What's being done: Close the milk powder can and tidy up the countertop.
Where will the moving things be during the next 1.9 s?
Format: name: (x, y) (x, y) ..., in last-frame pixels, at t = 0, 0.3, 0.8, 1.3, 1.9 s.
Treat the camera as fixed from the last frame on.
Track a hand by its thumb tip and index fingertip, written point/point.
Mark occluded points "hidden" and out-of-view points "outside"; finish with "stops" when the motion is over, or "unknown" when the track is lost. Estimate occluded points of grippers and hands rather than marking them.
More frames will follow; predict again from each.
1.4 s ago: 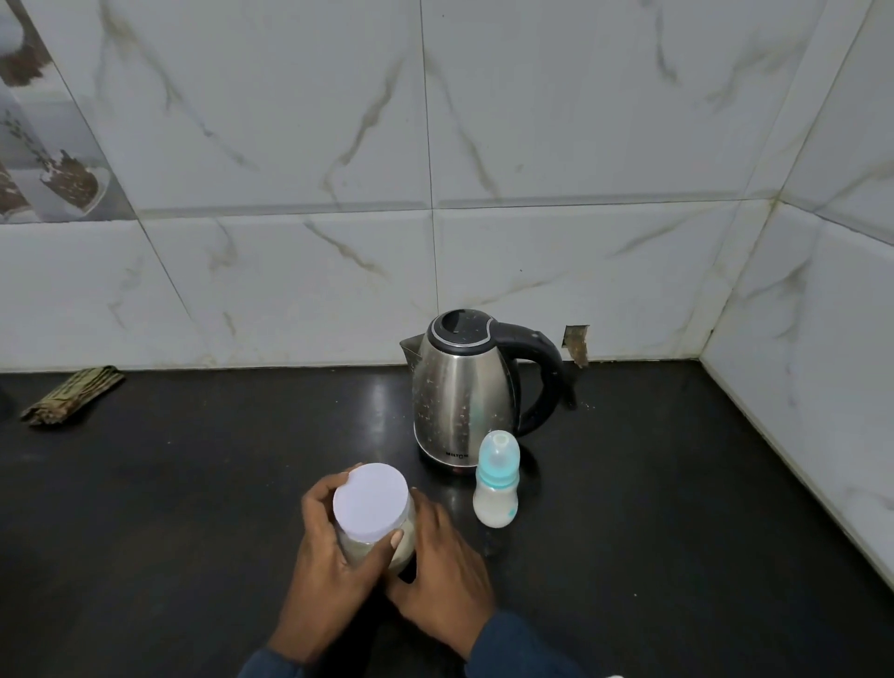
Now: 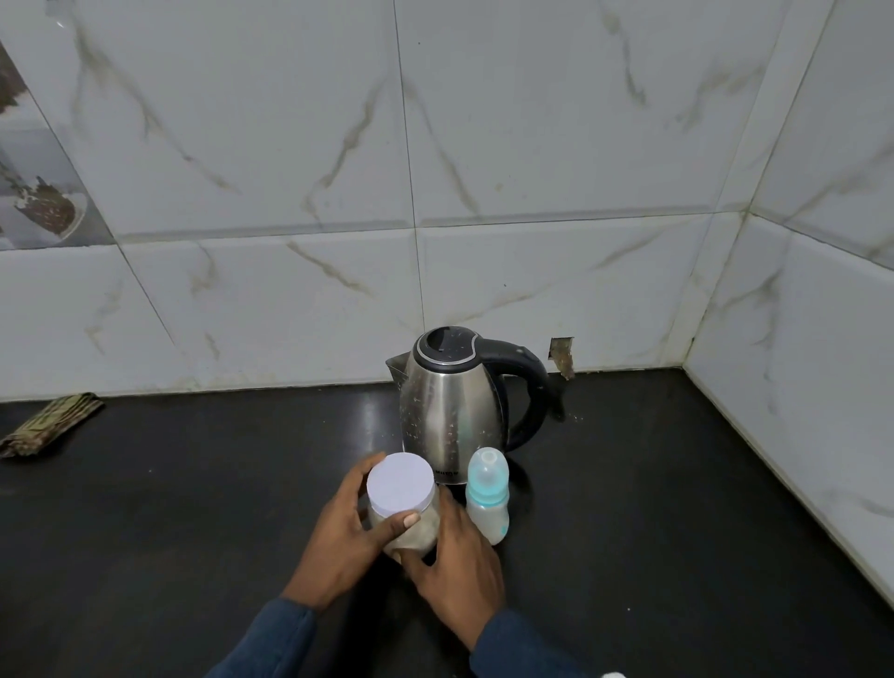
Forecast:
left hand: (417, 521)/(391, 457) (418, 514)/(394, 450) (421, 514)/(398, 449) (430, 515)/(397, 443) (431, 533)/(384, 453)
right hand: (398, 546)/(429, 478) (404, 543)/(432, 475) (419, 539)/(444, 475) (479, 553)/(482, 526) (478, 547)/(508, 567)

